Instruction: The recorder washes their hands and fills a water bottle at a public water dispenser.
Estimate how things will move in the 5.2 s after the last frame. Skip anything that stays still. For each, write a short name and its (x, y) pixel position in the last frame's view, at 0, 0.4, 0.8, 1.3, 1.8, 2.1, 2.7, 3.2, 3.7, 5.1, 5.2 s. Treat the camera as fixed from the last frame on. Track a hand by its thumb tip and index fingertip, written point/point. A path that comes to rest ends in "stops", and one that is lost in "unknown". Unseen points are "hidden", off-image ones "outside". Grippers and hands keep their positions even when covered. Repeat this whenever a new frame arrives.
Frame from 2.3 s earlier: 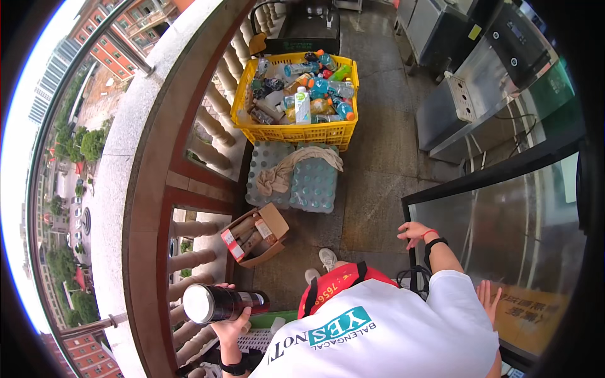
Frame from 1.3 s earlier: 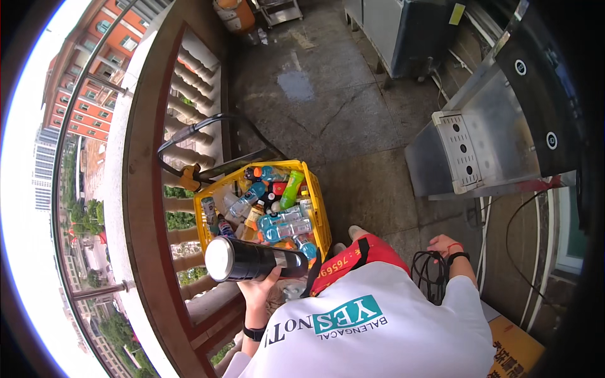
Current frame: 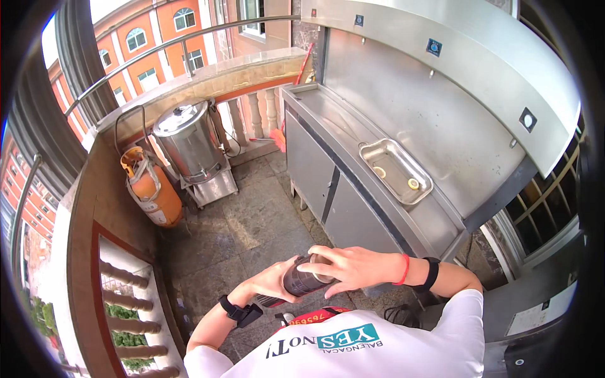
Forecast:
black water bottle: (282, 285) (284, 164) (278, 102) (286, 79) (295, 78) (300, 75) (306, 69) (318, 63) (325, 57) (350, 74) (354, 77)
black bottle lid with silver top: (318, 268) (318, 148) (302, 88) (302, 68) (317, 90) (315, 95) (312, 103) (310, 96) (315, 92) (336, 102) (338, 106)
left hand: (299, 300)/(310, 266) (297, 177)/(307, 153) (285, 112)/(296, 99) (287, 86)/(302, 80) (292, 85)/(308, 79) (297, 82)/(314, 78) (304, 76)/(318, 74) (320, 72)/(324, 73) (324, 67)/(331, 70) (343, 86)/(346, 91) (347, 90)/(349, 95)
right hand: (330, 294)/(306, 272) (326, 168)/(312, 141) (305, 107)/(300, 85) (302, 85)/(308, 69) (313, 98)/(326, 97) (312, 99)/(323, 101) (311, 102)/(322, 106) (310, 92)/(316, 100) (311, 90)/(325, 99) (332, 107)/(348, 108) (334, 112)/(351, 112)

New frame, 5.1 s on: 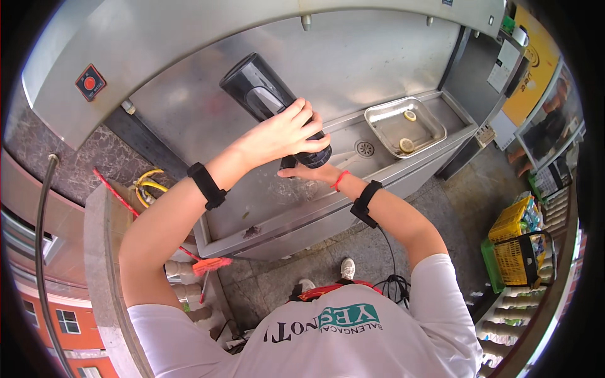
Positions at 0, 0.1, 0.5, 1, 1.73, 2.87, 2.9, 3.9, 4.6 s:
black water bottle: (276, 110) (293, 105) (332, 95) (327, 97) (405, 86) (412, 82) (412, 82) (412, 83) (392, 80)
black bottle lid with silver top: (288, 164) (301, 163) (338, 159) (356, 155) (362, 152) stops
left hand: (297, 135)/(327, 134) (310, 132)/(340, 133) (337, 121)/(361, 117) (330, 117)/(352, 107) (413, 94)/(393, 67) (420, 90)/(400, 68) (421, 90)/(400, 69) (415, 94)/(398, 73) (395, 99)/(379, 75)
right hand: (279, 174)/(283, 150) (293, 174)/(294, 148) (335, 169)/(333, 144) (352, 167)/(346, 137) (431, 24)/(445, 3) (443, 56)/(448, 41) (442, 58)/(447, 43) (447, 58)/(422, 62) (402, 77)/(397, 77)

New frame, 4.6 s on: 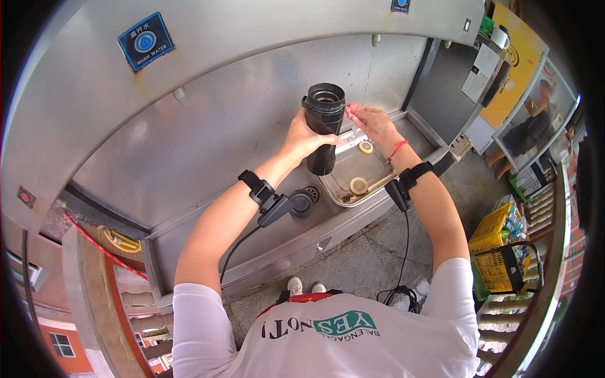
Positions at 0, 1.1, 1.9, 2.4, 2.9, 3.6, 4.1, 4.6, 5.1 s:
black water bottle: (323, 129) (245, 182) stops
left hand: (339, 141)/(322, 111) (257, 203)/(217, 203) (350, 122)/(357, 130) (336, 121)/(336, 132) (350, 125)/(348, 137) (342, 123)/(348, 127) (347, 122)/(348, 134) (336, 123)/(330, 128) (343, 121)/(343, 122)
right hand: (354, 107)/(349, 106) (340, 120)/(343, 128) (353, 116)/(339, 122) (343, 114)/(332, 116) (364, 124)/(346, 130) (335, 130)/(337, 132) (331, 156)/(328, 148) (354, 116)/(333, 127) (336, 111)/(323, 117)

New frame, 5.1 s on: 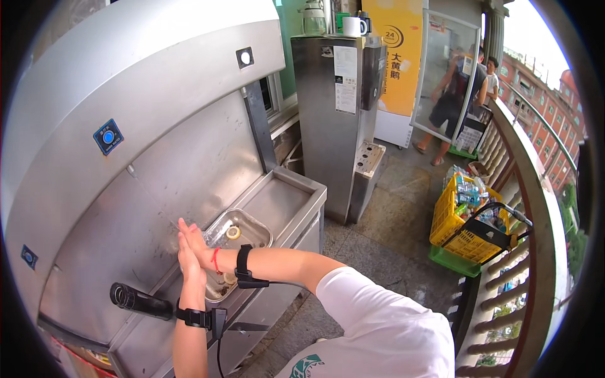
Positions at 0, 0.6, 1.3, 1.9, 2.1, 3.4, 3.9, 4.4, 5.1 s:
left hand: (177, 235)/(187, 230) (181, 231)/(187, 237) (184, 234)/(197, 234) (188, 236)/(192, 229) (183, 233)/(194, 231) (189, 227)/(204, 224) (194, 222)/(207, 223) (184, 228)/(195, 233) (189, 251)/(193, 249)
right hand: (180, 221)/(180, 227) (186, 252)/(181, 249) (182, 231)/(179, 239) (188, 220)/(185, 236) (191, 219)/(185, 234) (198, 221)/(196, 227) (188, 219)/(187, 211) (164, 163)/(120, 137) (258, 118)/(243, 82)

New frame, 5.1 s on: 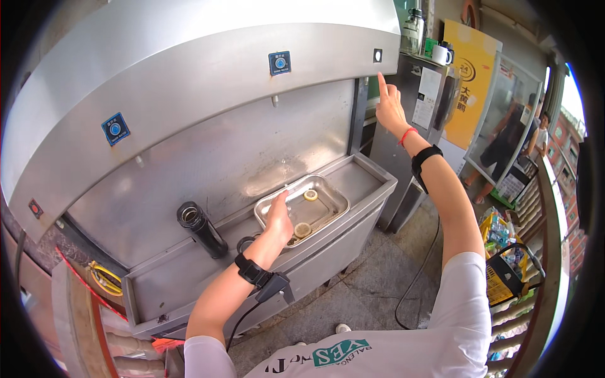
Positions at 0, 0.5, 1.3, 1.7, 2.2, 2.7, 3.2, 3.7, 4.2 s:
left hand: (292, 190)/(287, 192) (333, 167)/(326, 172) (360, 129)/(355, 136) (362, 137)/(361, 140) (362, 141)/(360, 145) (355, 145)/(357, 154) (332, 150)/(350, 156) (349, 130)/(365, 138) (345, 147)/(346, 160)
right hand: (385, 108)/(385, 76) (381, 83)/(374, 58) (356, 132)/(344, 141) (355, 140)/(343, 149) (349, 156)/(349, 160) (361, 174)/(354, 171) (355, 151)/(349, 152) (352, 159)/(349, 162) (358, 145)/(348, 162)

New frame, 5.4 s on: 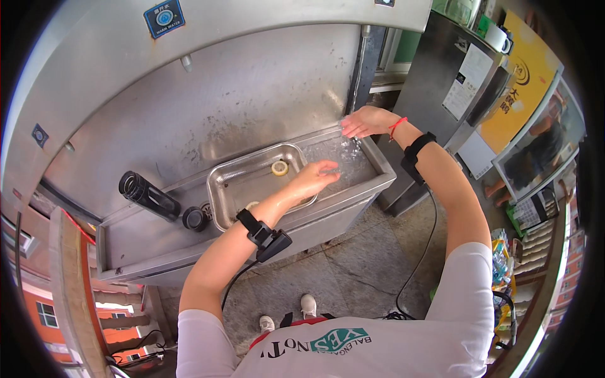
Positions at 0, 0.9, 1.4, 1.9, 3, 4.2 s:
left hand: (341, 176)/(339, 166) (330, 188)/(328, 176) (319, 202)/(319, 189) (364, 228)/(356, 237) (414, 305)/(415, 274) (427, 262)/(418, 267)
right hand: (348, 117)/(346, 125) (409, 38)/outside (384, 57)/(376, 44) (382, 144)/(389, 138) (544, 147)/(552, 152) (374, 208)/(377, 206)

